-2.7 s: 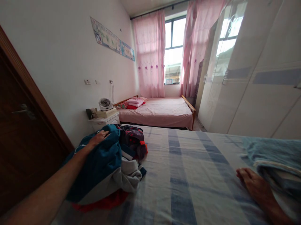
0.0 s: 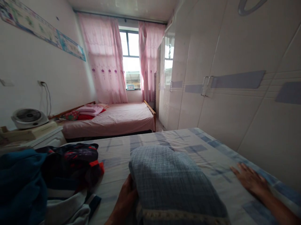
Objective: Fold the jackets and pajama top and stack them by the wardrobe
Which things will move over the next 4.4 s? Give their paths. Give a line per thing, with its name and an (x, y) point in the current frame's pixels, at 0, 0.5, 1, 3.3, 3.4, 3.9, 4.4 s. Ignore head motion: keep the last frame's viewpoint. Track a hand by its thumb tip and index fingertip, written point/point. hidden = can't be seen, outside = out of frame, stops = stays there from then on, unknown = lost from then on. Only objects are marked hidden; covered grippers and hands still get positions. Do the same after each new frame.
light blue tweed jacket with white trim: (172, 186) (169, 182) (134, 187) (154, 192) (155, 193) (147, 195) (154, 197)
left hand: (140, 185)/(141, 173) (136, 172)/(142, 172) (110, 153)/(111, 160) (118, 174)/(119, 171) (116, 180)/(120, 172) (115, 167)/(115, 174) (131, 166)/(125, 170)

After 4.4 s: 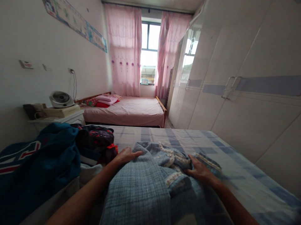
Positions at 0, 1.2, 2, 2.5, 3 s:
light blue tweed jacket with white trim: (160, 184) (152, 156) (155, 172) (148, 174) (150, 178)
left hand: (142, 154)/(136, 156) (120, 121)/(119, 120) (123, 180)/(134, 172) unknown
right hand: (187, 169)/(186, 157) (180, 115)/(182, 112) (210, 168)/(214, 171) (218, 151)/(220, 145) outside/(190, 202)

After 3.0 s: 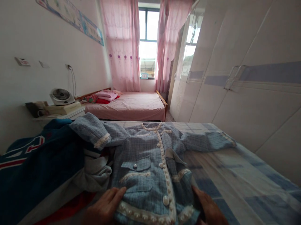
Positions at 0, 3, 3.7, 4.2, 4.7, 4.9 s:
light blue tweed jacket with white trim: (151, 167) (158, 159) (164, 158) (158, 154) (159, 156) (160, 157)
left hand: (109, 206)/(125, 187) (124, 125)/(122, 126) (125, 158)/(123, 157) (118, 153)/(121, 147) (118, 156)/(120, 145) (121, 156)/(121, 146)
right hand: (194, 208)/(189, 188) (211, 134)/(212, 135) (204, 131)/(203, 129) unknown

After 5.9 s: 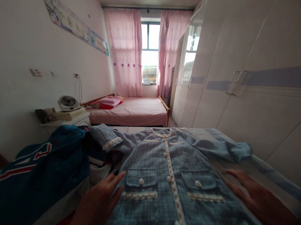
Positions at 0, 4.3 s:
left hand: (117, 188)/(123, 175) (139, 168)/(134, 158)
right hand: (228, 186)/(222, 176) (198, 164)/(190, 157)

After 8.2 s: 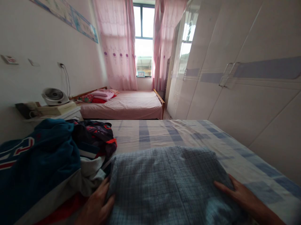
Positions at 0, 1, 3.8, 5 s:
light blue tweed jacket with white trim: (167, 186) (163, 164) (189, 156) (183, 157)
left hand: (114, 192)/(115, 180) (137, 145)/(137, 137) (193, 145)/(195, 139) (168, 161)/(162, 149)
right hand: (216, 179)/(216, 173) (190, 135)/(193, 127) (199, 181)/(195, 174) (199, 156)/(196, 153)

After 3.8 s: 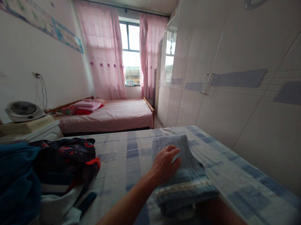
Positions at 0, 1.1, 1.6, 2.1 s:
left hand: (182, 158)/(183, 151) (159, 179)/(152, 164) (153, 177)/(154, 168) (156, 179)/(158, 173)
right hand: (193, 199)/(188, 189) (190, 168)/(187, 164) unknown

